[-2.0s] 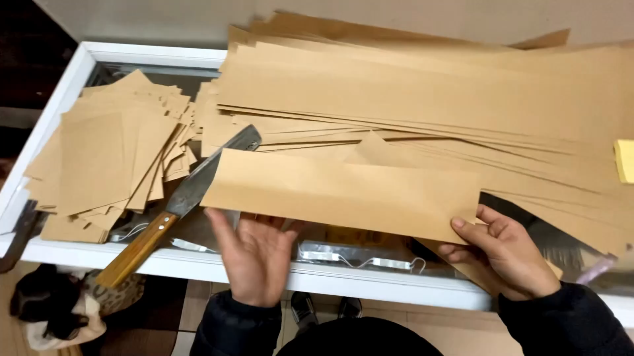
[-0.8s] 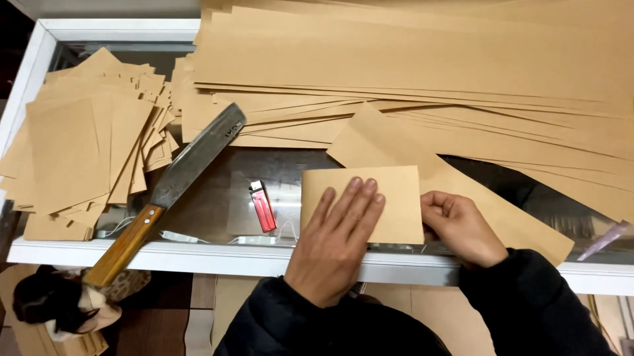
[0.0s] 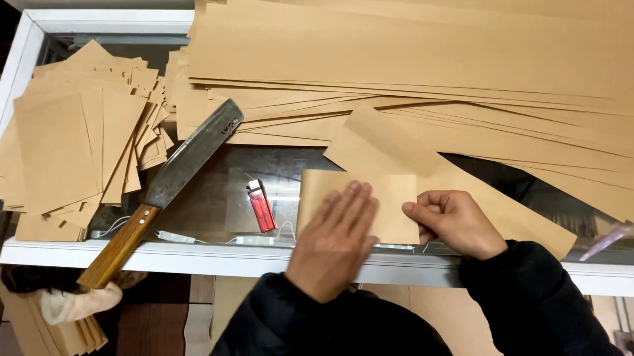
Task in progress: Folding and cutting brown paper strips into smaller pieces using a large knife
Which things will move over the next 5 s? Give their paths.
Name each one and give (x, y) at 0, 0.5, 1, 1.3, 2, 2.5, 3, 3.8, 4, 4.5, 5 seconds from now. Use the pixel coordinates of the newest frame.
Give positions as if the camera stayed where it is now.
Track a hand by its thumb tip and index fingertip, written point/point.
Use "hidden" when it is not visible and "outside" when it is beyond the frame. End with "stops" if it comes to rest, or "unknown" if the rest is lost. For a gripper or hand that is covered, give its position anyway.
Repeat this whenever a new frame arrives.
red lighter: (261, 206) (261, 206) (261, 206) (261, 206) (261, 206) (261, 206) (261, 206) (265, 193) (281, 199) (288, 175) (287, 168)
left hand: (381, 236)/(376, 198) (315, 228)/(314, 188) (315, 227)/(316, 188) (315, 227)/(316, 188) (314, 227)/(315, 190) (323, 229)/(313, 184) (288, 218)/(271, 173) (276, 201)/(272, 189) (288, 205)/(290, 190) (286, 182)/(287, 173) (291, 176)/(290, 166)
right hand: (404, 206)/(420, 223) (409, 207)/(422, 223) (409, 208)/(416, 222) (409, 207)/(419, 223) (408, 207)/(426, 227) (352, 218)/(340, 202) (339, 215)/(328, 196) (315, 227)/(306, 202) stops

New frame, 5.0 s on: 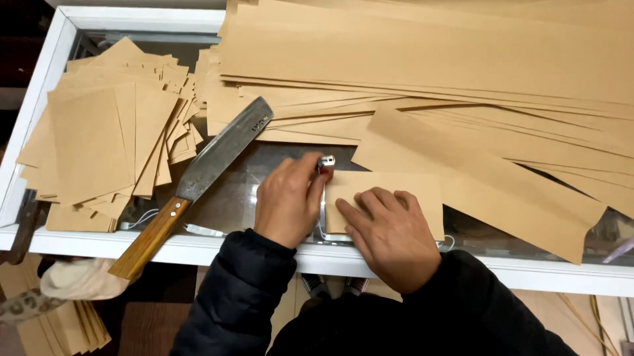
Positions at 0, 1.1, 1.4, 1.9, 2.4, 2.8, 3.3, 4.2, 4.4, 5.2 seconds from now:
brown paper strip: (383, 204) (385, 205) (384, 205) (382, 205) (383, 204) (385, 209) (368, 237) (363, 215) (362, 219) (400, 192)
large knife with wooden handle: (193, 184) (193, 184) (193, 184) (193, 184) (193, 184) (193, 184) (193, 184) (193, 184) (193, 189) (205, 230)
red lighter: (325, 165) (311, 214) (328, 181) (328, 187) (283, 219) (268, 228) stops
left hand: (324, 174)/(323, 165) (310, 227)/(311, 208) (327, 194)/(324, 179) (327, 201)/(328, 183) (289, 225)/(273, 186) (286, 219)/(260, 182) (322, 225)/(323, 223) (199, 225)/(165, 195) (189, 221)/(167, 189) (198, 259)/(181, 230)
right hand: (347, 229)/(338, 204) (350, 225)/(341, 207) (352, 227)/(341, 206) (354, 229)/(345, 207) (388, 213)/(401, 164) (407, 202)/(413, 189) (400, 256)/(379, 236) (374, 222)/(360, 229) (372, 226)/(359, 231) (409, 204)/(397, 208)

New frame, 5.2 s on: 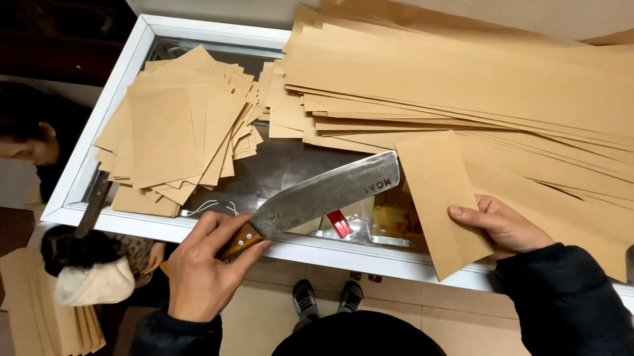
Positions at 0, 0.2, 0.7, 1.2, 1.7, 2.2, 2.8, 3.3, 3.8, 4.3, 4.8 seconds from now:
brown paper strip: (443, 203) (442, 201) (426, 197) (398, 208) (401, 211) (421, 211) (404, 219) (412, 222) (401, 227) (415, 230) (405, 233)
large knife with wooden handle: (277, 216) (279, 215) (290, 211) (334, 196) (332, 200) (294, 216) (326, 211) (314, 219) (327, 220) (315, 227) (326, 220)
left hand: (267, 243)/(253, 215) (271, 241)/(255, 215) (285, 239)/(266, 208) (325, 221)/(309, 197) (326, 226)/(305, 200) (285, 243)/(266, 214) (316, 236)/(299, 207) (303, 248)/(284, 217) (315, 247)/(297, 215) (304, 254)/(288, 224) (315, 248)/(297, 216)
right hand: (453, 213)/(438, 218) (452, 212)/(438, 215) (436, 210)/(425, 206) (408, 223)/(396, 221) (412, 226)/(401, 225) (430, 226)/(418, 227) (414, 235)/(404, 234) (423, 238)/(415, 240) (413, 242)/(402, 241) (424, 243)/(414, 245) (418, 248)/(405, 243)

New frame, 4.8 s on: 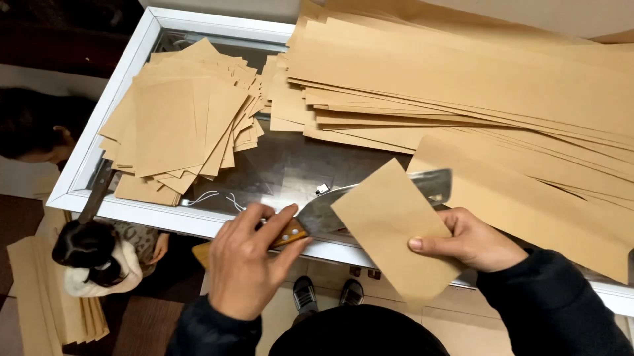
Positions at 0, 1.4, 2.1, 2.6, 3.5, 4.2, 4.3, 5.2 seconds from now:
brown paper strip: (400, 230) (414, 240) (399, 246) (382, 209) (227, 161) (174, 116) stops
brown paper strip: (520, 206) (520, 206) (520, 206) (520, 206) (520, 206) (520, 206) (520, 206) (487, 199)
large knife with wooden handle: (320, 215) (284, 221) (298, 202) (266, 173) stops
left hand: (308, 242)/(290, 210) (275, 244)/(261, 213) (285, 228)/(271, 199) (262, 202)/(241, 181) (203, 188)/(186, 148) (202, 178)/(184, 156) (204, 176)/(186, 153) (415, 244)/(395, 208)
right hand: (412, 245)/(399, 241) (429, 251)/(422, 256) (411, 255)/(430, 260) (393, 218)/(381, 224) (333, 213)/(314, 216) (392, 201)/(380, 192) (420, 191)/(415, 182) (488, 191)/(488, 186)

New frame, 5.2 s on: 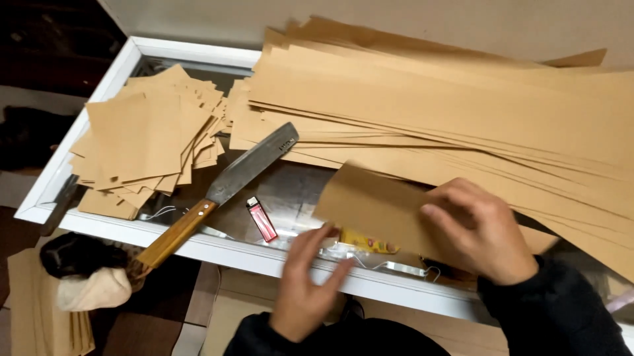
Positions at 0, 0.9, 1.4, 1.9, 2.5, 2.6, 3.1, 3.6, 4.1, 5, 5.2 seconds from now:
brown paper strip: (421, 218) (330, 202) (360, 218) (364, 223) (370, 224) (369, 224) (367, 225) (372, 226) (373, 220) stops
red lighter: (262, 220) (262, 220) (262, 220) (262, 220) (262, 220) (262, 220) (262, 220) (262, 220) (262, 220) (290, 206) (299, 202)
left hand: (351, 261)/(336, 226) (254, 189)/(246, 172) (346, 239)/(376, 203) (401, 262)/(384, 214) (336, 236)/(333, 197) (329, 233)/(331, 197) (326, 233)/(330, 199) (343, 239)/(340, 197) (352, 244)/(346, 201) (284, 227)/(284, 189) (295, 215)/(289, 214)
right hand: (424, 210)/(427, 205) (436, 232)/(430, 235) (412, 229)/(411, 240) (413, 224)/(412, 244) (407, 234)/(420, 247) (407, 233)/(419, 247) (408, 235)/(417, 249) (413, 234)/(430, 249) (359, 226)/(360, 206) (337, 236)/(343, 214) (333, 238)/(342, 215)

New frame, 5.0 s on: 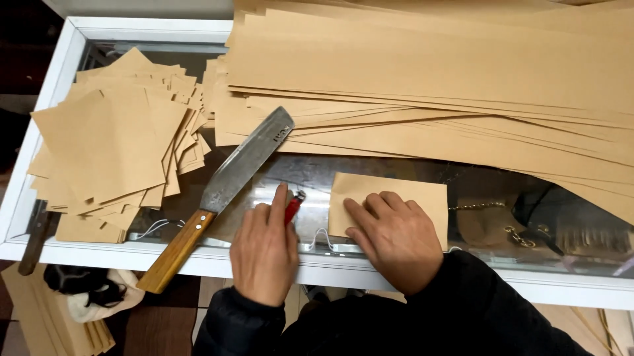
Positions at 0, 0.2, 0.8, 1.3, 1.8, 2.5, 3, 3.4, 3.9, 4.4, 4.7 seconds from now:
brown paper strip: (388, 210) (388, 210) (388, 211) (387, 211) (388, 210) (386, 211) (387, 211) (387, 212) (389, 211) (370, 214) (336, 239)
red lighter: (292, 207) (301, 200) (328, 188) (328, 156) (324, 218) (329, 192) (332, 179) (316, 240) (264, 225) (216, 235) (216, 235)
left hand: (288, 226)/(281, 187) (298, 213)/(290, 211) (325, 197)/(328, 184) (325, 167)/(327, 152) (321, 227)/(326, 216) (326, 201)/(326, 191) (328, 189)/(332, 180) (319, 246)/(322, 234) (274, 229)/(274, 195) (281, 232)/(273, 196) (283, 231)/(285, 229)
right hand: (346, 230)/(349, 206) (343, 233)/(348, 206) (341, 236)/(345, 204) (342, 230)/(346, 205) (347, 230)/(346, 207) (347, 233)/(344, 204) (346, 232)/(346, 208) (349, 235)/(350, 204) (398, 218)/(416, 167) (399, 220)/(404, 221) (377, 253)/(384, 257)

